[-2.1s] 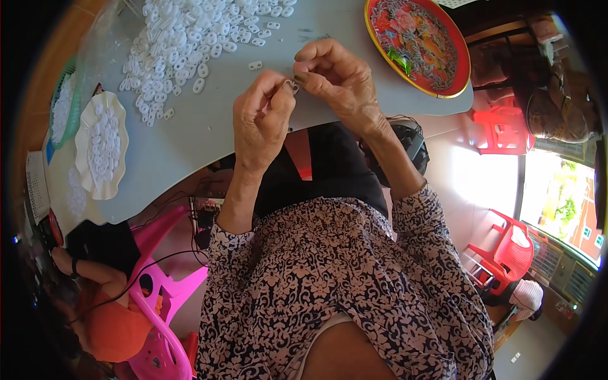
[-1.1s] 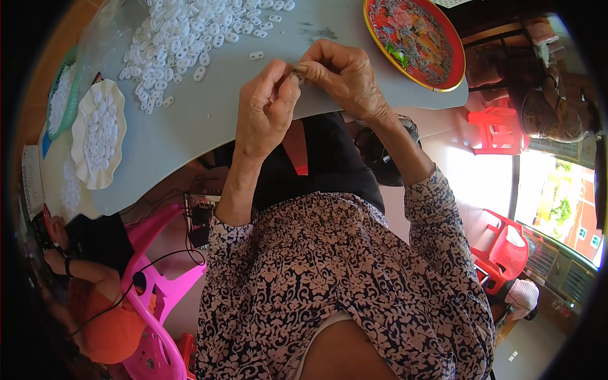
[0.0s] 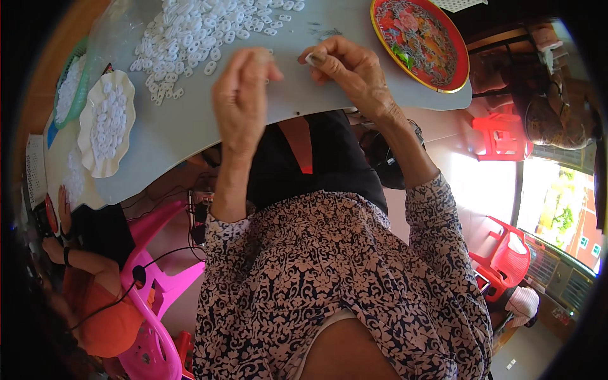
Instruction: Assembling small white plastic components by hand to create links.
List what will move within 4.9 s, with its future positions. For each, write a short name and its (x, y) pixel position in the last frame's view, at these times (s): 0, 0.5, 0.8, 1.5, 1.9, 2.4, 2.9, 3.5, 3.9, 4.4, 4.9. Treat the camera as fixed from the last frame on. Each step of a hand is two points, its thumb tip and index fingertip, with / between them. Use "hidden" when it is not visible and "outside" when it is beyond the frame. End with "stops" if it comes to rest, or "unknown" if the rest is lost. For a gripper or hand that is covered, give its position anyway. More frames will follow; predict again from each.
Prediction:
white plastic link piece: (311, 59) (311, 62) (311, 67) (310, 69) (313, 71) (316, 58) (309, 61) (309, 61) (312, 60) stops
white plastic link piece: hidden hidden hidden hidden (271, 40) (306, 56) (303, 47) (306, 48) (310, 47) (314, 49) (316, 49)
left hand: (270, 57)/(274, 62) (250, 61)/(252, 54) (250, 43)/(252, 38) (247, 46)/(259, 30) (266, 47)/(265, 41) (302, 54)/(304, 51) (291, 40)/(296, 39) (295, 41)/(299, 30) (300, 44)/(302, 25) (308, 46)/(307, 27) (310, 49)/(306, 57)
right hand: (312, 59)/(310, 62) (317, 65)/(312, 65) (315, 72)/(312, 71) (313, 74)/(312, 72) (316, 67)/(313, 68) (324, 52)/(316, 54) (316, 59)/(311, 49) (317, 60)/(316, 47) (321, 59)/(319, 43) stops

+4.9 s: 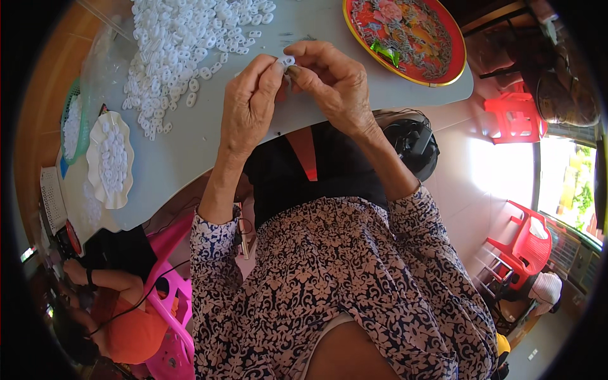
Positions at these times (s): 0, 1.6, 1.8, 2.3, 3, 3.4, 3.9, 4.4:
white plastic link piece: (287, 62) (286, 62) (287, 63) (289, 72) (293, 78) (293, 68) hidden hidden
left hand: (279, 64)/(280, 72) (277, 60)/(277, 73) (275, 60)/(274, 76) (277, 64)/(271, 80) (281, 71)/(276, 85) (281, 68)/(279, 88) (253, 84)/(264, 105) (243, 78)/(262, 103)
right hand: (295, 72)/(290, 53) (296, 73)/(295, 53) (290, 80)/(288, 55) (285, 86)/(292, 70) (290, 89)/(294, 79) (295, 77)/(290, 67) outside (229, 15)/(234, 5)

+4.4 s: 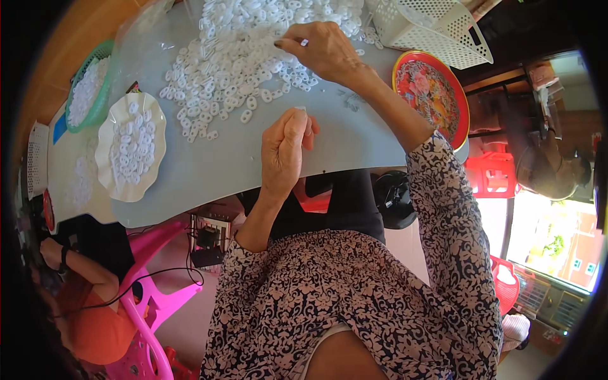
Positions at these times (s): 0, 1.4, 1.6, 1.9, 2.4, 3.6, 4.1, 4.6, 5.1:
left hand: (301, 113)/(307, 138) (300, 111)/(305, 122) (298, 111)/(303, 123) (302, 112)/(305, 124) (301, 111)/(304, 124) (242, 113)/(261, 119) (271, 108)/(278, 110) (293, 108)/(296, 110) (300, 115)/(302, 116)
right hand: (287, 44)/(292, 36) (339, 76)/(337, 75) (336, 83)/(333, 82) (327, 71)/(324, 66) (332, 81)/(334, 78) (310, 101)/(309, 97) (301, 100)/(301, 96) (306, 107)/(300, 105) (333, 79)/(330, 73)

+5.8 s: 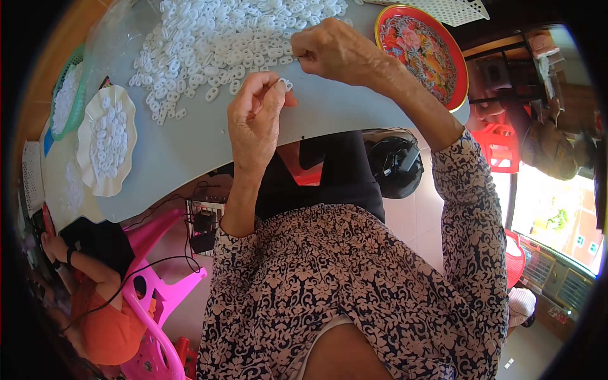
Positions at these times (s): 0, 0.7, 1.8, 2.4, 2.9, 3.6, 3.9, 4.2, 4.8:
right hand: (307, 52)/(313, 52) (309, 49)/(301, 45) (317, 39)/(314, 35) (312, 41)/(310, 36) (306, 82)/(300, 74) (306, 82)/(303, 62) unknown

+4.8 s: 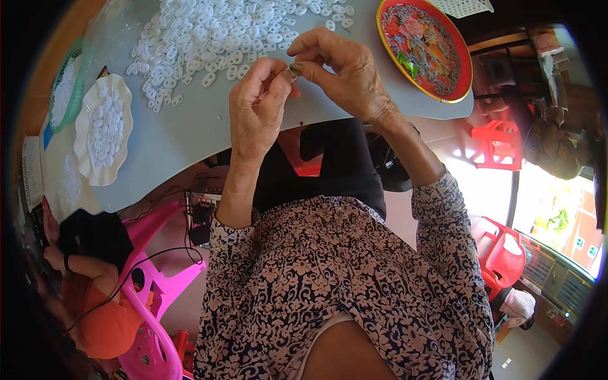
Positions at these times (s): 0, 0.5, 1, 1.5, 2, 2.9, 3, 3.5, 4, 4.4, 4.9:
white plastic link piece: hidden hidden hidden hidden hidden (281, 49) (281, 52) (291, 57) (293, 59) (294, 59) (297, 67)
left hand: (288, 72)/(289, 74) (293, 74)/(293, 72) (290, 74)/(290, 73) (267, 51)/(268, 49) (261, 46)/(264, 34) (272, 51)/(279, 55) (273, 51)/(279, 55) (280, 54)/(282, 56) (286, 53)/(281, 58) (289, 55)/(282, 60) (292, 61)/(287, 66)
right hand: (299, 65)/(296, 53) (295, 64)/(301, 67) (302, 64)/(298, 69) (299, 68)/(298, 69) (297, 69)/(291, 66) (303, 66)/(296, 60) (302, 68)/(296, 58) (300, 72)/(306, 55) (298, 74)/(304, 53) stops

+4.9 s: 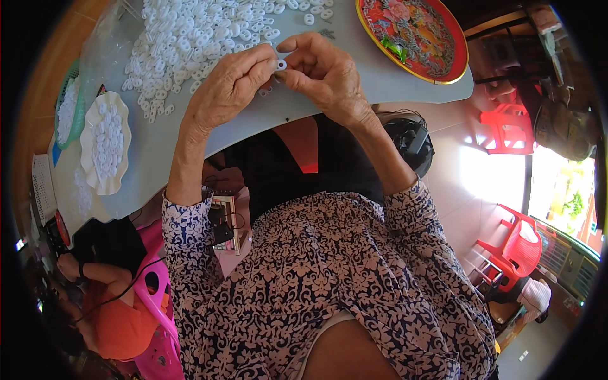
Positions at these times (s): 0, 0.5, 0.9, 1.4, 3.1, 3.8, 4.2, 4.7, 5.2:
white plastic link piece: (278, 71) (279, 69) (282, 72) (284, 71) (283, 73) (290, 75) (289, 66) hidden hidden
white plastic link piece: (280, 65) (278, 59) (282, 63) (284, 62) (283, 68) (290, 72) (289, 63) hidden hidden
left hand: (273, 60)/(271, 65) (269, 53)/(271, 62) (275, 57)/(275, 68) (275, 55)/(275, 67) (274, 62)/(272, 68) (277, 64)/(274, 80) (274, 61)/(274, 71) (224, 63)/(234, 89) (193, 74)/(210, 94)
right hand: (284, 75)/(284, 51) (277, 77)/(280, 53) (274, 83)/(280, 60) (277, 78)/(281, 62) (275, 84)/(287, 68) (280, 85)/(293, 71) (284, 77)/(287, 65) outside (290, 44)/(288, 42)

